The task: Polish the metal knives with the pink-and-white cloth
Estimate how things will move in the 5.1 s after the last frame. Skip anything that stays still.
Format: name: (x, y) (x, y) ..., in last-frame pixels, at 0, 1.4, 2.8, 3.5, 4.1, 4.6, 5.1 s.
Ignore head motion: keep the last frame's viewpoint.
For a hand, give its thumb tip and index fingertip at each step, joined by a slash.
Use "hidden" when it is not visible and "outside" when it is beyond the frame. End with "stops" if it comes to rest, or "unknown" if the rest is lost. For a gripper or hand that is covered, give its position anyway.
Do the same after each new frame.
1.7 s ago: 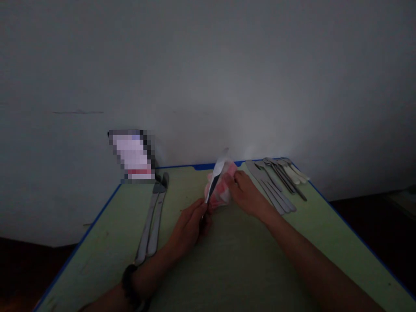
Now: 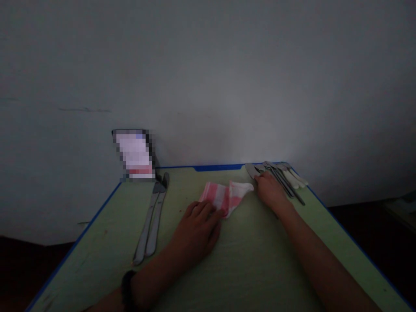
pink-and-white striped cloth: (224, 197) (210, 200) (215, 196) (222, 193) (228, 191) (219, 183) (219, 186)
metal table knife: (259, 185) (259, 193) stops
metal table knife: (148, 219) (147, 225) (196, 203) (203, 200) (209, 199) (219, 207) (216, 205)
left hand: (218, 225)/(226, 214) (162, 208)/(156, 203) (199, 204)/(199, 205) (206, 206)/(207, 205) (210, 205)/(210, 212) (216, 220)/(213, 222) (215, 216)/(215, 219)
right hand: (261, 182)/(255, 180) (217, 199)/(214, 194) (226, 196)/(220, 189) unknown

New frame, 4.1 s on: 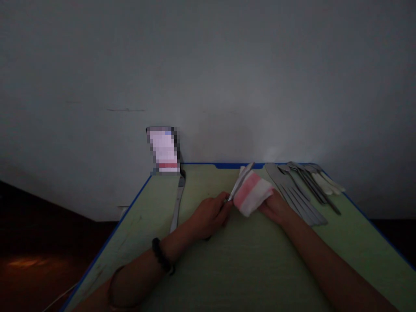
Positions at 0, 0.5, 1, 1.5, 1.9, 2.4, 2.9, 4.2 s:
pink-and-white striped cloth: (251, 191) (241, 182) (242, 185) (252, 174) (257, 176) (236, 186) (272, 169) (269, 165)
metal table knife: (231, 198) (240, 206) (238, 204) (236, 190) (249, 201) (240, 200) (257, 199) (257, 189)
left hand: (232, 204)/(231, 210) (237, 219)/(234, 220) (237, 215)/(236, 218) (231, 203)/(230, 213) (235, 224)/(229, 228) (237, 222)/(233, 224) (239, 227)/(230, 230) (238, 215)/(234, 220)
right hand: (255, 183)/(246, 184) (254, 178)/(249, 176) (253, 180)/(248, 178) (266, 174)/(257, 174) (266, 172)/(262, 171) (248, 185)/(244, 201) (281, 168)/(275, 171) (275, 165)/(274, 161)

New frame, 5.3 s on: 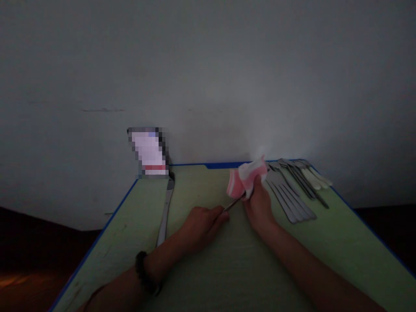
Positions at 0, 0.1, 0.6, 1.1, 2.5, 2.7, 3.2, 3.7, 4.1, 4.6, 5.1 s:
pink-and-white striped cloth: (246, 179) (237, 182) (234, 181) (241, 176) (264, 167) (265, 163) (256, 166) (230, 186) (225, 189) (247, 173) (245, 186)
metal table knife: (239, 198) (235, 199) (234, 201) (232, 197) (243, 196) (239, 191) (242, 189) (229, 197) (233, 191) (244, 193) (244, 193)
left hand: (227, 216)/(222, 225) (227, 214)/(224, 223) (228, 227)/(218, 234) (222, 216)/(213, 230) (220, 212)/(211, 229) (217, 206)/(208, 225) (220, 210)/(211, 227) (223, 213)/(223, 221) (225, 213)/(225, 229) (228, 226)/(215, 241) (226, 224)/(224, 240)
right hand: (258, 176)/(247, 185) (251, 180)/(241, 194) (248, 175)/(241, 178) (251, 172)/(245, 171) (279, 168)/(272, 166) (280, 165)/(273, 161) (268, 164)/(260, 165) (243, 182)/(235, 191) (232, 188)/(227, 192) (257, 171)/(250, 180) unknown

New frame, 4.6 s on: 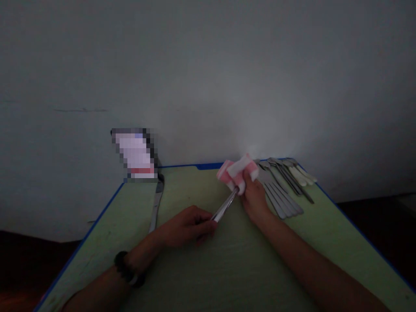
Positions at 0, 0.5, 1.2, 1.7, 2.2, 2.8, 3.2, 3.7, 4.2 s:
pink-and-white striped cloth: (237, 172) (235, 185) (230, 214) (263, 228) (230, 256) (216, 256) (240, 233) (276, 228) (251, 245)
metal table knife: (234, 192) (234, 192) (203, 183) (216, 214) (201, 238) (199, 219) (208, 209) (227, 204) (215, 218)
left hand: (218, 225)/(206, 241) (216, 224)/(215, 239) (178, 175)/(180, 169) (171, 216)/(173, 223) (195, 248)/(191, 262) (190, 221)/(189, 225) (172, 211)/(164, 219) (160, 208)/(144, 220) (187, 228)/(185, 241)

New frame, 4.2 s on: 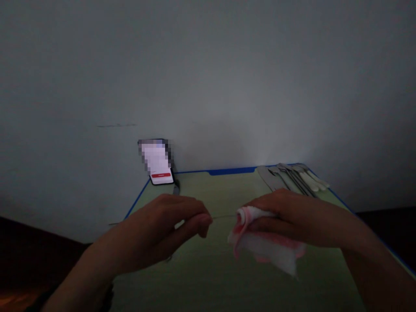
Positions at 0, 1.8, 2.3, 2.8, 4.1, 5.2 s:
pink-and-white striped cloth: (265, 241) (248, 274) (254, 277) (275, 252) (278, 270) (282, 230)
metal table knife: (231, 216) hidden hidden (229, 220) (231, 232) (234, 210)
right hand: (250, 229)/(253, 235) (229, 248)/(239, 256) (231, 254)/(244, 261) (254, 231)/(259, 240) (252, 237)/(263, 246) (263, 212)/(265, 221)

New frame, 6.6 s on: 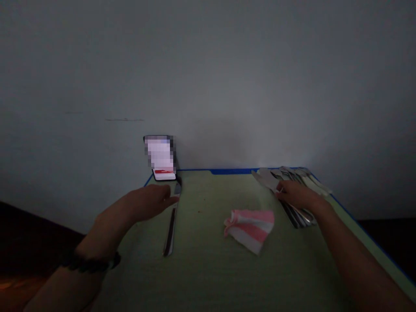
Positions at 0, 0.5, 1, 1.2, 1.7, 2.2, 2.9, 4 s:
pink-and-white striped cloth: (250, 230) (250, 230) (250, 230) (250, 230) (250, 230) (242, 237) (249, 186) hidden
metal table knife: (280, 194) (279, 195) (277, 195) (274, 196) (270, 190) stops
metal table knife: (174, 214) (174, 213) (174, 213) (174, 213) (178, 216) (180, 210) (207, 192) (233, 201)
left hand: (180, 199)/(170, 203) (183, 206)/(168, 211) (183, 209)/(169, 212) (179, 211)/(168, 216) (176, 220)/(172, 220) (184, 211)/(180, 214) (211, 197)/(214, 194) (233, 211)/(235, 220)
right hand: (278, 194)/(278, 194) (275, 196)/(272, 185) (273, 196)/(276, 192) (273, 196)/(278, 193) (256, 205)/(260, 205) (250, 234)/(240, 212) (259, 175)/(253, 178) unknown

